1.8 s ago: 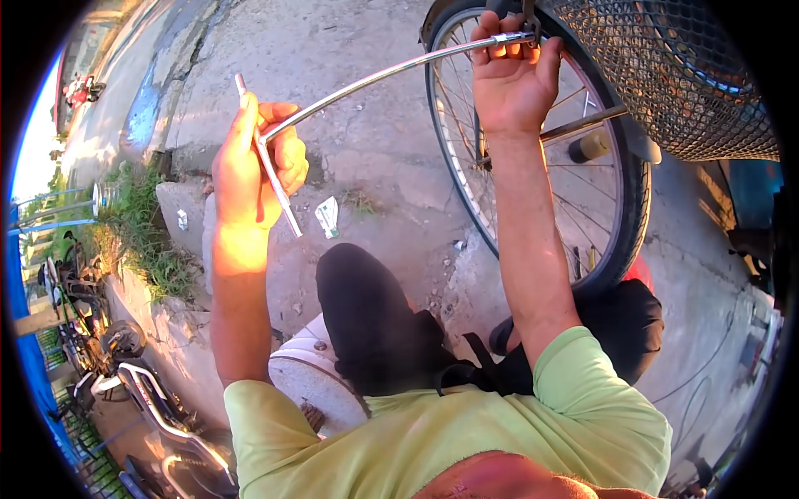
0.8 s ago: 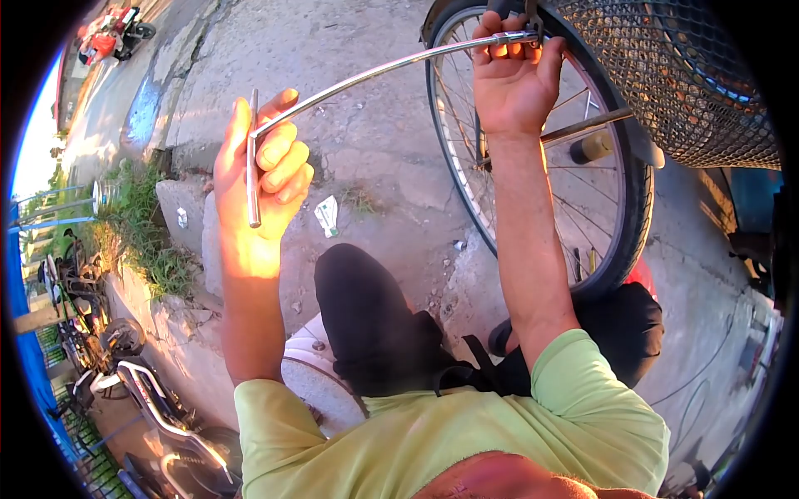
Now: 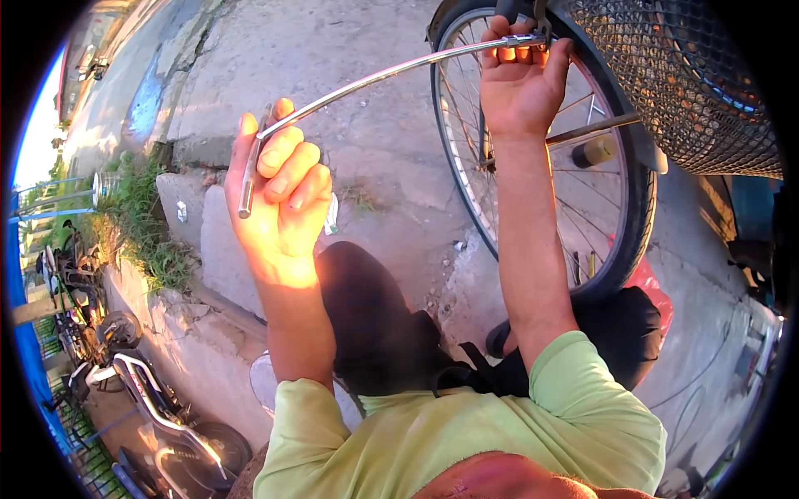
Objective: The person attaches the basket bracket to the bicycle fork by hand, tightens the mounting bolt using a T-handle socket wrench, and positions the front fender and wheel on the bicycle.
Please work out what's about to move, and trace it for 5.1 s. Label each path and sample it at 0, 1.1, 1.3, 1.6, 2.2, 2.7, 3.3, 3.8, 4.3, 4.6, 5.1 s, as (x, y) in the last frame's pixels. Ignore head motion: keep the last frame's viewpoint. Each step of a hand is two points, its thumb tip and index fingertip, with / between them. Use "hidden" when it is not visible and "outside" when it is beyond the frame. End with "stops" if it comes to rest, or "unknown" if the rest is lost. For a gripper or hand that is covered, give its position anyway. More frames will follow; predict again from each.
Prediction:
chrome T-handle socket wrench: (372, 79) (372, 71) (372, 72) (373, 69) (380, 81) (382, 83) (362, 83) (366, 73) (364, 76) (380, 68) (387, 66)
left hand: (243, 121)/(287, 96) (238, 110)/(288, 97) (238, 113)/(288, 98) (237, 111)/(288, 100) (263, 123)/(291, 111) (264, 119)/(293, 110) (286, 111)/(305, 110) (313, 103)/(305, 93) (272, 108)/(296, 103) (275, 99)/(302, 99) (297, 96)/(297, 108)

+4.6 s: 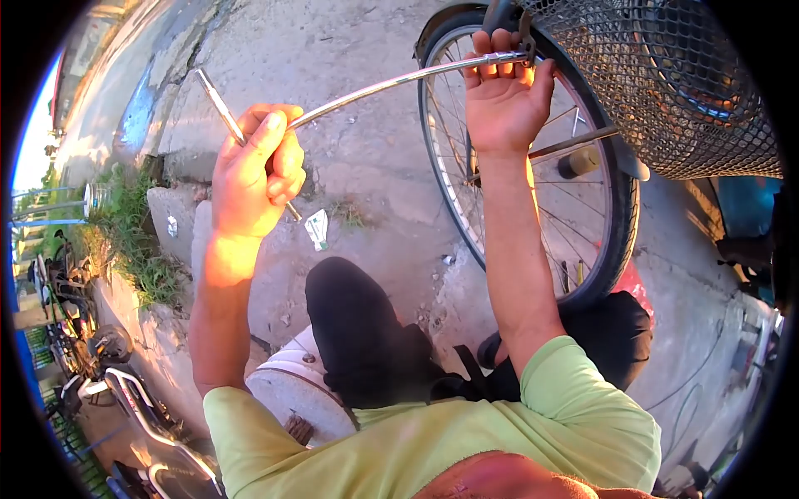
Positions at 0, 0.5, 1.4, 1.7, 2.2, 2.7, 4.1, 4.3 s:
chrome T-handle socket wrench: (372, 90) (376, 90) (372, 85) (344, 106) (372, 217) (392, 243) (394, 264) (394, 264)
bicycle with front wheel, fender and wire basket: (554, 150) (554, 150) (554, 150) (554, 150) (554, 150) (554, 150) (544, 176) (541, 174)
left hand: (270, 117)/(296, 118) (292, 115)/(292, 126) (269, 109)/(293, 111) (221, 131)/(261, 135) (343, 196)/(348, 211) (363, 223)/(352, 225) (539, 105)/(524, 56) (532, 103)/(515, 57)
right hand: (554, 67)/(516, 40) (554, 66)/(515, 41) (556, 68)/(515, 41) (551, 67)/(510, 41) (458, 116)/(448, 104) (547, 300)/(548, 289) (607, 235)/(606, 230) (610, 234)/(607, 231)

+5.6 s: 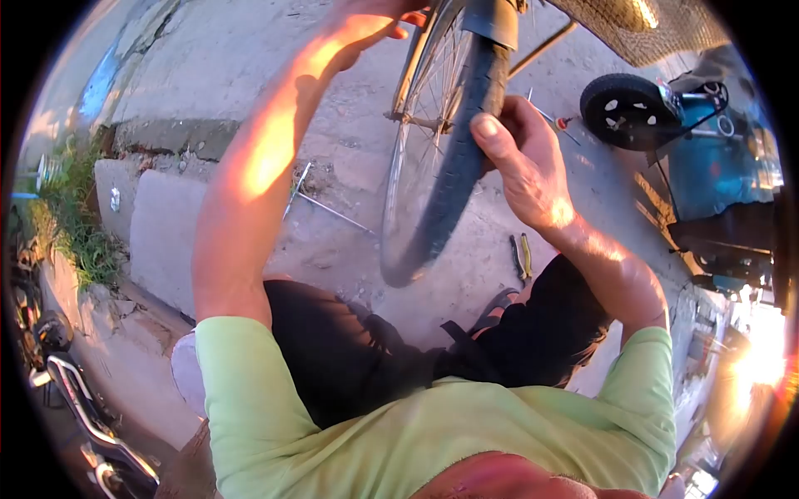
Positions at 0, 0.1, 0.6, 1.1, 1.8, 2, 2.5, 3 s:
bicycle with front wheel, fender and wire basket: (459, 112) (429, 111) (399, 105) (396, 105) (394, 100) (390, 104) (390, 106) (386, 97)
right hand: (477, 114)/(478, 111) (448, 108)/(451, 112) (470, 101)/(461, 103) (529, 6)/(520, 13) (529, 8)/(528, 10) (527, 10)/(526, 10) (519, 7)/(521, 3) (506, 6)/outside

